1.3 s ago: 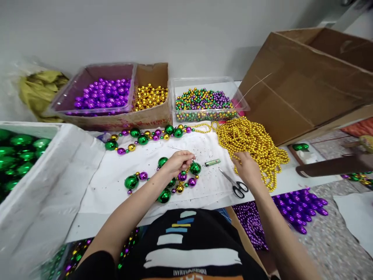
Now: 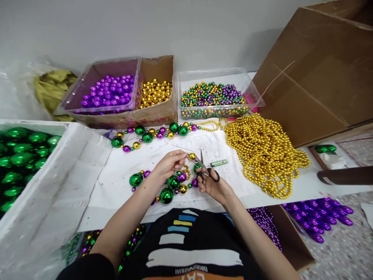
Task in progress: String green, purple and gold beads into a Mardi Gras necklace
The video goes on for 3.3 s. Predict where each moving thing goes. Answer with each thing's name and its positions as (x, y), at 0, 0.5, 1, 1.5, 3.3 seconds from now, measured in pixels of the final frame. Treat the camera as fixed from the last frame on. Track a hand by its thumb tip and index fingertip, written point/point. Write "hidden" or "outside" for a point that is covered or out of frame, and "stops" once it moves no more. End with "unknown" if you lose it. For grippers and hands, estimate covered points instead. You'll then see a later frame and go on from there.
green, purple and gold bead necklace: (170, 180) (170, 176) (170, 175) (168, 176) (161, 185)
black-handled scissors: (205, 170) (232, 165) (248, 174) (237, 175) (222, 181)
left hand: (189, 155)/(187, 158) (184, 150)/(182, 154) (176, 149)/(176, 152) (177, 151)/(176, 154) (185, 170)/(185, 173)
right hand: (211, 167)/(198, 171) (228, 169)/(227, 162) (245, 178)/(244, 174) (234, 177)/(237, 173) (182, 161)/(186, 166)

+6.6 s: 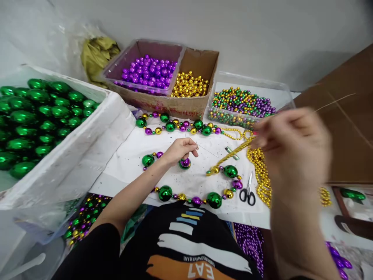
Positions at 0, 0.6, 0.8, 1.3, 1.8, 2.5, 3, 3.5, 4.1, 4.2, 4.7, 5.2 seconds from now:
left hand: (196, 147)/(195, 149) (203, 151)/(200, 154) (201, 156)/(197, 158) (200, 160)/(198, 163) (198, 164)/(197, 167) (202, 170)/(205, 167) (200, 161)/(195, 164) (201, 172)/(204, 164) (202, 167)/(200, 169) stops
right hand: (251, 131)/(250, 135) (207, 153)/(206, 156) (214, 153)/(213, 156) (203, 161)/(203, 165) (202, 163)/(201, 164) (203, 165)/(204, 168) (200, 169)/(196, 171) (203, 169)/(204, 172) (200, 171)/(201, 172) (200, 169)/(201, 172) (200, 170)/(201, 173) (205, 168)/(201, 167)

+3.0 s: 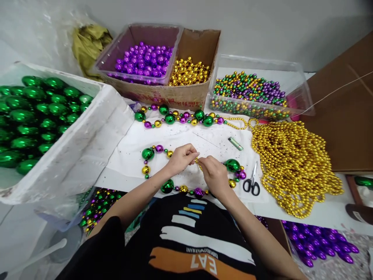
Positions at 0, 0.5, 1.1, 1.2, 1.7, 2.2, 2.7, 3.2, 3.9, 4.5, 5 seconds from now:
left hand: (200, 153)/(195, 156) (202, 164)/(204, 156) (202, 159)/(200, 161) (202, 158)/(199, 160) (203, 161)/(199, 160) (201, 160)/(198, 161) (200, 158)/(195, 157) (191, 158)/(190, 162) (185, 154)/(182, 157) (189, 169)/(186, 173) (200, 174)/(194, 179)
right hand: (201, 161)/(197, 163) (203, 161)/(205, 164) (200, 163)/(201, 164) (200, 161)/(201, 164) (200, 161)/(202, 164) (206, 160)/(201, 159) (201, 163)/(201, 164) (195, 156)/(191, 159) (210, 155)/(211, 156) (198, 164)/(200, 168) (203, 161)/(207, 165)

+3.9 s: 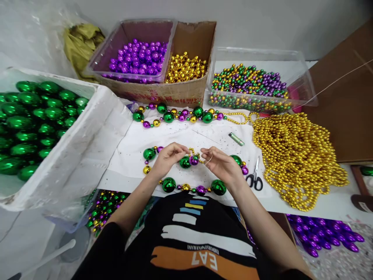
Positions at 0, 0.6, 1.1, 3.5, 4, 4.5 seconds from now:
green, purple and gold bead necklace: (192, 170) (190, 170) (191, 171) hidden hidden (202, 154)
left hand: (185, 153)/(182, 155) (190, 167)/(188, 172) (201, 172)/(195, 177) unknown
right hand: (210, 152)/(212, 153) (198, 162)/(201, 165) (204, 159)/(208, 162) unknown

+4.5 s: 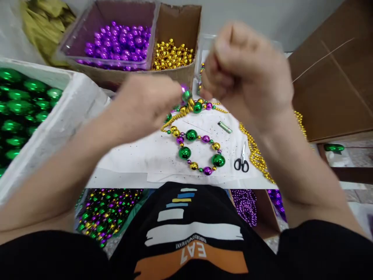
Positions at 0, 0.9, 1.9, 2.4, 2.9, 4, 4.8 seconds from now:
green, purple and gold bead necklace: (194, 136) (193, 144) (188, 147) (187, 149) (182, 150) (181, 152) (185, 153)
left hand: (174, 101)/(173, 108) (202, 163)/(204, 167) (198, 149)/(196, 155) (197, 156)/(195, 162) (192, 141)/(190, 149) (189, 151)/(186, 156) (190, 154)/(182, 156)
right hand: (215, 31)/(218, 55) (208, 150)/(204, 154) (222, 132)/(220, 140) (213, 136)/(214, 142) (206, 142)/(209, 149) (197, 146)/(200, 152) (200, 142)/(203, 149)

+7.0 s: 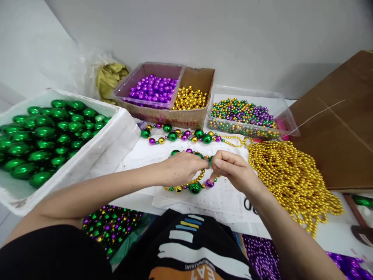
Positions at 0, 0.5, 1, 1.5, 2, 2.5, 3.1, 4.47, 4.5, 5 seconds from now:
green, purple and gold bead necklace: (194, 175) (202, 182) (208, 186) (194, 182) (197, 181) (207, 194) (205, 187) (226, 195) (227, 195) (226, 179)
left hand: (197, 168)/(203, 175) (212, 172)/(206, 178) (219, 170)/(216, 178) (205, 173)/(199, 177) (202, 182)/(212, 185) (206, 180)/(203, 189) (212, 181)/(204, 184) (236, 192)/(240, 190) (237, 191)/(239, 189) (256, 151)/(250, 145)
right hand: (215, 160)/(218, 169) (227, 166)/(233, 177) (245, 164)/(249, 174) (221, 163)/(225, 174) (224, 167)/(226, 178) (235, 175)/(239, 184) (225, 184)/(226, 196) (267, 193)/(264, 204) (266, 191)/(264, 203) (286, 104)/(299, 126)

